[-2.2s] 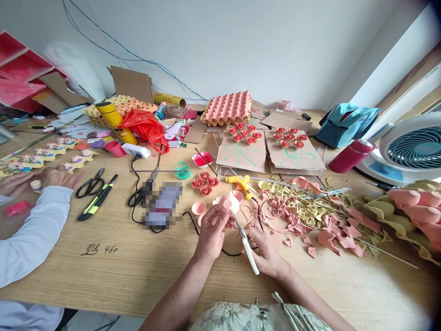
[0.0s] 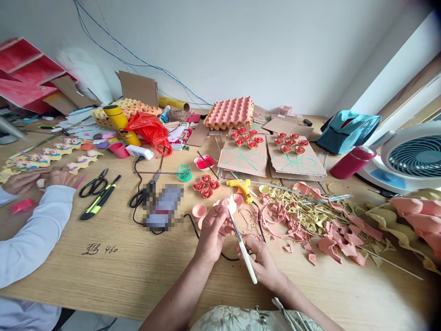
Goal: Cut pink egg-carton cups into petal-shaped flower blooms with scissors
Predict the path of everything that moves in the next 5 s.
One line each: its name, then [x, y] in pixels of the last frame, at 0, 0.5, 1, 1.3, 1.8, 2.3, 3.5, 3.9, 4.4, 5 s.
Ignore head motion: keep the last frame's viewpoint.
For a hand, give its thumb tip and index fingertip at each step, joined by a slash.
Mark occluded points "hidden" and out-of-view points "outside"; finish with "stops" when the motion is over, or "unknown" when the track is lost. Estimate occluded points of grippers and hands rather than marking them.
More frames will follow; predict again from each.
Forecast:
white-handled scissors: [242, 246] [236, 254] [261, 230] [264, 222] [271, 219] [276, 220] [243, 244] [245, 244] stops
pink egg-carton cup: [229, 206] [213, 200] [234, 220] [243, 234] [252, 227] [253, 225] [227, 204] [231, 205] stops
left hand: [228, 211]/[229, 207] [212, 205]/[212, 206] [228, 216]/[230, 219] [241, 225]/[239, 233] [249, 233]/[247, 235] [249, 232]/[249, 230] [222, 210]/[224, 208] [225, 212]/[226, 210] stops
right hand: [238, 250]/[243, 259] [231, 262]/[235, 268] [254, 240]/[249, 236] [254, 233]/[251, 224] [260, 228]/[258, 220] [262, 227]/[263, 219] [236, 254]/[241, 253] [237, 251]/[243, 254] [237, 250]/[244, 255] [240, 249]/[245, 259]

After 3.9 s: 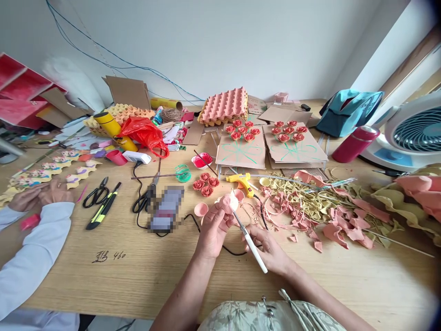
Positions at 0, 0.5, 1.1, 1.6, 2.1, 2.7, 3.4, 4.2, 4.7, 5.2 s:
white-handled scissors: [249, 239] [249, 240] [249, 241] [248, 242] [244, 242] [263, 228] [261, 231] [254, 252] [271, 247] [263, 233]
pink egg-carton cup: [230, 202] [231, 203] [230, 202] [228, 202] [215, 198] [205, 196] [230, 224] [209, 222] [217, 226] [223, 223]
left hand: [225, 210]/[226, 207] [224, 211]/[225, 206] [224, 210]/[227, 206] [221, 208]/[223, 207] [210, 204]/[210, 204] [200, 203]/[198, 202] [223, 231]/[225, 234] [210, 228]/[212, 229] [220, 229]/[221, 233] [224, 229]/[224, 233]
right hand: [241, 246]/[248, 248] [241, 246]/[248, 249] [244, 244]/[250, 253] [241, 245]/[248, 253] [237, 250]/[245, 255] [256, 234]/[258, 240] [254, 237]/[255, 244] [253, 254]/[261, 260] [272, 247]/[283, 258] [263, 236]/[276, 243]

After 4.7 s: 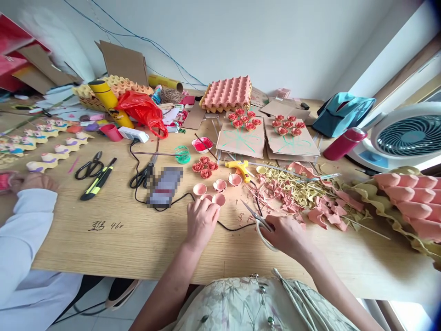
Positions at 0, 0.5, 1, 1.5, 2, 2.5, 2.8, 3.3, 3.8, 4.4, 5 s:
white-handled scissors: [262, 225] [256, 213] [256, 211] [255, 215] [258, 217] [255, 218] [255, 217] [256, 219] [256, 220] [255, 221] [254, 225]
pink egg-carton cup: [206, 198] [209, 198] [207, 200] [211, 196] [234, 175] [241, 181] [244, 182] [247, 183] [246, 182] [247, 183] [243, 187]
left hand: [218, 207]/[218, 211] [221, 208]/[220, 211] [207, 207]/[206, 203] [209, 202]/[209, 203] [229, 177]/[229, 179] [236, 185]/[235, 187] [239, 185]/[237, 189] [240, 186]/[238, 190] [240, 186]/[237, 190] [247, 191]/[245, 191] [252, 195]/[245, 198]
right hand: [263, 225]/[272, 234] [256, 215]/[268, 221] [257, 214]/[267, 221] [254, 217]/[263, 225] [252, 219]/[252, 226] [249, 222]/[250, 225] [251, 222]/[251, 225] [250, 222]/[251, 226] [252, 221]/[252, 230] [249, 221]/[253, 231] [249, 226]/[254, 236]

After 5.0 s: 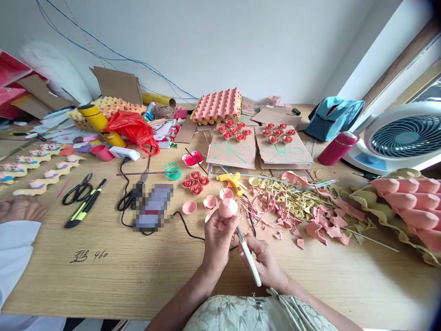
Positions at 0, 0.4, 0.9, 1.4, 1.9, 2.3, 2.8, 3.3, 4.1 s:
white-handled scissors: [245, 248] [245, 246] [244, 247] [247, 256] [267, 216] [262, 220] [262, 220] [273, 214] [250, 237]
pink egg-carton cup: [228, 209] [229, 205] [219, 201] [204, 197] [241, 221] [245, 238] [243, 230] [251, 217] [228, 199]
left hand: [239, 216]/[234, 219] [231, 212]/[230, 214] [221, 206]/[220, 210] [208, 203]/[206, 204] [236, 216]/[237, 222] [248, 230]/[243, 241] [246, 219]/[244, 228] [253, 226]/[252, 225] [224, 210]/[223, 209]
right hand: [239, 250]/[246, 260] [239, 250]/[244, 259] [243, 252]/[237, 261] [250, 259]/[242, 272] [258, 229]/[255, 220] [252, 235]/[249, 224] [247, 235]/[250, 225] [258, 223]/[258, 215] [245, 247]/[244, 245]

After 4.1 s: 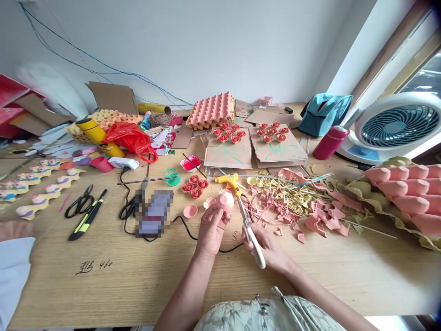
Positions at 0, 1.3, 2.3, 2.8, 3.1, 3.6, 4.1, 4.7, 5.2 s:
white-handled scissors: [251, 234] [249, 239] [250, 239] [251, 239] [251, 241] [252, 242] [248, 241] [247, 245] [257, 230]
pink egg-carton cup: [226, 200] [228, 203] [233, 207] [233, 206] [232, 207] [233, 207] [230, 205] [214, 201] [229, 206]
left hand: [223, 210]/[222, 209] [227, 213]/[228, 214] [232, 215]/[235, 217] [232, 216]/[235, 217] [232, 216]/[234, 219] [233, 217]/[234, 221] [228, 214]/[230, 215] [210, 208]/[211, 205] [224, 211]/[226, 208]
right hand: [246, 245]/[246, 243] [243, 247]/[245, 245] [244, 245]/[246, 243] [244, 243]/[247, 242] [245, 245]/[248, 246] [246, 246]/[251, 249] [242, 246]/[249, 250] [244, 258]/[248, 259] [255, 237]/[250, 239]

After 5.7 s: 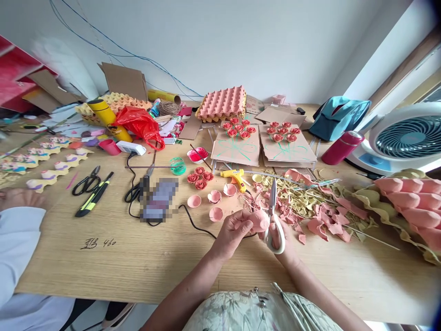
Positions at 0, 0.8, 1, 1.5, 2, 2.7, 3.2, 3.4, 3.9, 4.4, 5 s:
white-handled scissors: [274, 221] [280, 210] [280, 211] [283, 210] [282, 210] [269, 221] [260, 225] [259, 227] [251, 233] stops
pink egg-carton cup: [260, 221] [258, 221] [256, 217] [259, 217] [259, 216] [248, 206] [242, 203] [240, 202] [225, 193] [236, 198] [237, 199]
left hand: [253, 222]/[259, 227] [251, 216]/[251, 223] [248, 215]/[249, 220] [254, 220]/[254, 221] [256, 221]/[257, 220] [243, 212]/[244, 213] [238, 209]/[239, 209] [234, 207]/[235, 206] [220, 198]/[221, 202] [230, 204]/[233, 203] [231, 205]/[233, 206]
right hand: [268, 223]/[263, 231] [269, 218]/[264, 214] [268, 218]/[262, 213] [270, 217]/[267, 212] [268, 216]/[266, 213] [253, 230]/[256, 226] [251, 236]/[250, 231] [253, 234]/[249, 232] [244, 240]/[247, 239] stops

